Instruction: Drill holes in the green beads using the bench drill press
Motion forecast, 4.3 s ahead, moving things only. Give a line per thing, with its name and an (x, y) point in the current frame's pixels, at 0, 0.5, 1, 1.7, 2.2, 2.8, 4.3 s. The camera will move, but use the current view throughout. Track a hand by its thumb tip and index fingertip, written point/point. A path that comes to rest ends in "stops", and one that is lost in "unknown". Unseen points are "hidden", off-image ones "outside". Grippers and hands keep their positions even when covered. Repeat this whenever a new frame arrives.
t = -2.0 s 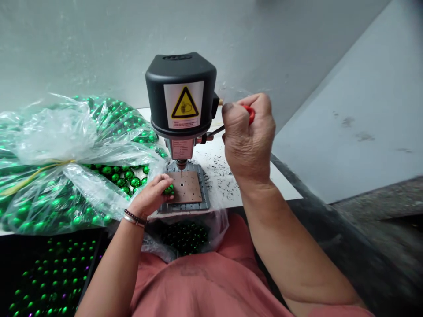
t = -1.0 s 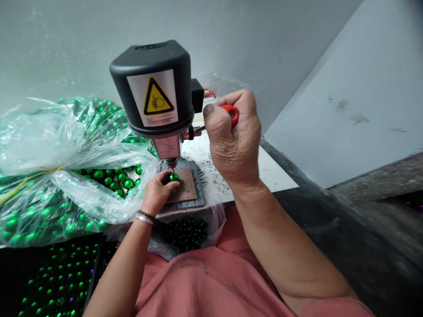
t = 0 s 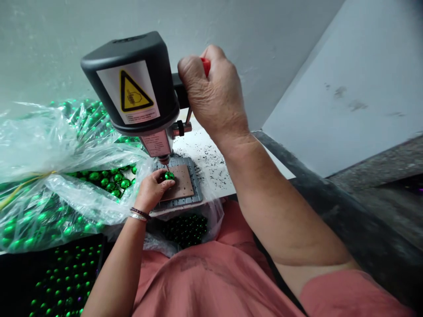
drill press lever with red knob: (203, 68) (209, 92) (212, 151) (211, 98) (211, 103) (211, 108) (208, 86)
shiny green bead: (169, 177) (172, 177) (173, 178) (172, 197) hidden hidden hidden
left hand: (174, 181)/(171, 174) (176, 182)/(173, 173) (176, 182)/(174, 174) (173, 203)/(174, 183) (139, 185)/(136, 177) unknown
right hand: (181, 48)/(200, 77) (187, 79)/(205, 101) (197, 145)/(202, 149) (189, 85)/(200, 99) (189, 93)/(198, 103) (190, 98)/(199, 108) (182, 69)/(203, 93)

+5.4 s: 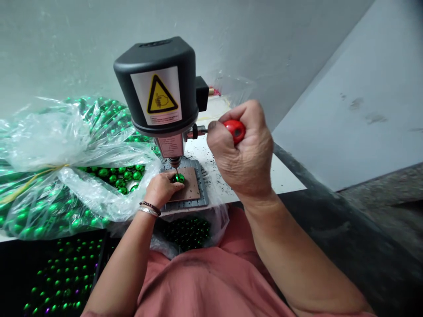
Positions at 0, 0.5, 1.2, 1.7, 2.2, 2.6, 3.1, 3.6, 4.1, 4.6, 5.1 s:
drill press lever with red knob: (234, 131) (228, 157) (227, 164) (233, 119) (232, 112) (234, 110) (233, 91) (234, 95) (229, 157) (227, 164) (234, 124)
shiny green bead: hidden hidden hidden hidden (157, 201) (168, 190) (176, 181) (180, 179) (176, 181) (175, 183) (172, 183)
left hand: (182, 185)/(179, 179) (182, 185)/(180, 179) (182, 185)/(181, 180) (181, 188)/(180, 179) (170, 201)/(168, 185) (175, 191)/(170, 182) (178, 185)/(176, 176) (182, 184)/(181, 173) (182, 185)/(180, 173) stops
right hand: (215, 122)/(223, 133) (213, 150)/(218, 153) (213, 159)/(217, 157) (213, 115)/(219, 127) (214, 100)/(220, 114) (215, 99)/(223, 114) (210, 83)/(226, 99) (212, 86)/(225, 102) (214, 146)/(220, 151) (212, 158)/(216, 155) (215, 124)/(219, 129)

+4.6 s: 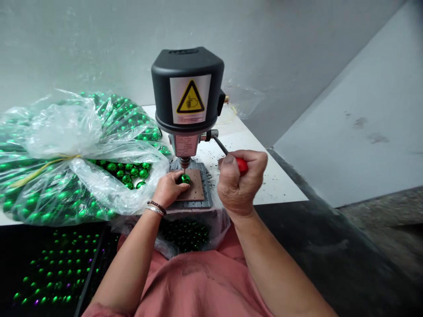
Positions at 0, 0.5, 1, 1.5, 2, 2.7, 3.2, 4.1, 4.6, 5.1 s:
drill press lever with red knob: (240, 166) (253, 128) (254, 108) (252, 117) (253, 117) (254, 102) (248, 80) (248, 149) (239, 164) (245, 154)
shiny green bead: (186, 180) (183, 180) (179, 258) hidden hidden hidden hidden hidden hidden hidden
shiny green bead: hidden hidden hidden (144, 168) (177, 187) (178, 181) (183, 178) stops
left hand: (188, 184)/(187, 173) (187, 185)/(186, 176) (145, 170)/(148, 165) (149, 171)/(145, 168) (174, 188)/(175, 182) (181, 186)/(177, 179) (184, 182)/(182, 176) stops
right hand: (226, 158)/(230, 156) (234, 126)/(237, 131) (239, 95)/(240, 112) (237, 103)/(239, 116) (237, 104)/(241, 115) (237, 84)/(244, 104) (225, 64)/(243, 88) (232, 139)/(238, 146) (226, 157)/(230, 154) (228, 147)/(233, 146)

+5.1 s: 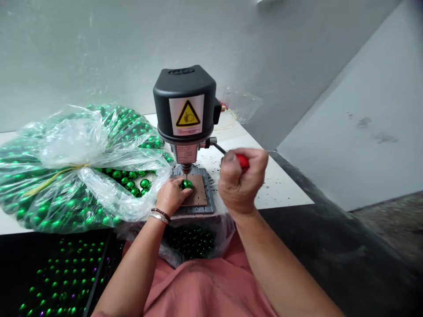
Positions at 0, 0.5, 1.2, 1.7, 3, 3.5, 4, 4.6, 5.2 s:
drill press lever with red knob: (241, 162) (245, 129) (246, 133) (245, 135) (235, 174) (242, 134) (242, 125) (243, 133) (244, 136)
shiny green bead: (187, 185) (195, 263) hidden hidden hidden hidden hidden hidden hidden
shiny green bead: hidden (170, 195) (178, 189) (185, 185) (187, 185) (184, 186) hidden hidden hidden
left hand: (189, 190)/(186, 183) (181, 200)/(180, 189) (182, 191)/(179, 179) (188, 189)/(185, 179) (191, 190)/(188, 179) (188, 192)/(188, 186) (133, 170)/(137, 167) (148, 182)/(146, 177) (172, 194)/(169, 179)
right hand: (225, 155)/(230, 154) (229, 118)/(236, 128) (230, 123)/(237, 129) (231, 125)/(237, 133) (221, 168)/(227, 164) (225, 128)/(230, 134) (225, 115)/(231, 125) (226, 121)/(230, 129) (229, 126)/(232, 130)

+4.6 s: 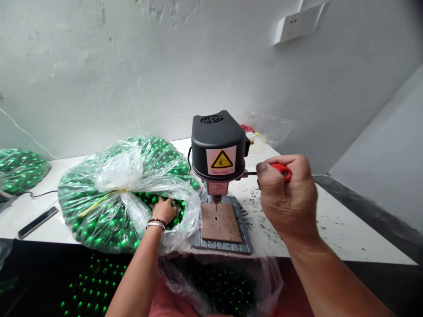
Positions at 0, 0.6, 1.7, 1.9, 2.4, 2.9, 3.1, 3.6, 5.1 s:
drill press lever with red knob: (280, 173) (282, 176) (283, 177) (285, 173) (284, 173) (284, 194) (282, 205) (276, 214) (283, 177)
shiny green bead: hidden (200, 220) (207, 214) (211, 212) (216, 214) (216, 213) (216, 215) (216, 215) hidden
left hand: (175, 207)/(173, 201) (204, 227)/(199, 208) (212, 216)/(206, 206) (216, 215)/(210, 207) (221, 220)/(214, 206) stops
right hand: (261, 162)/(265, 167) (264, 167)/(267, 168) (267, 167)/(267, 171) (271, 164)/(271, 171) (269, 166)/(272, 172) (267, 187)/(275, 193) (265, 198)/(270, 199) (260, 205)/(264, 201) (265, 167)/(272, 173)

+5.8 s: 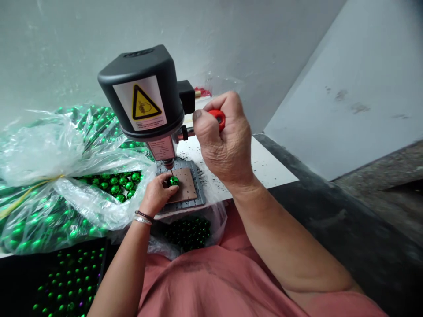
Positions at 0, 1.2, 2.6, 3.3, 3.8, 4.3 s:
drill press lever with red knob: (215, 121) (213, 165) (214, 114) (214, 121) stops
shiny green bead: hidden hidden hidden (150, 190) (166, 186) (170, 181)
shiny green bead: hidden hidden hidden (145, 209) (161, 201) hidden
left hand: (177, 187)/(175, 176) (179, 186)/(178, 178) (140, 181)/(141, 174) (142, 190)/(152, 185) (167, 186)/(163, 185) (177, 185)/(174, 178)
right hand: (195, 112)/(207, 120) (202, 159)/(201, 158) (195, 102)/(200, 115) (194, 111)/(199, 121) (195, 112)/(201, 121) (199, 110)/(202, 122)

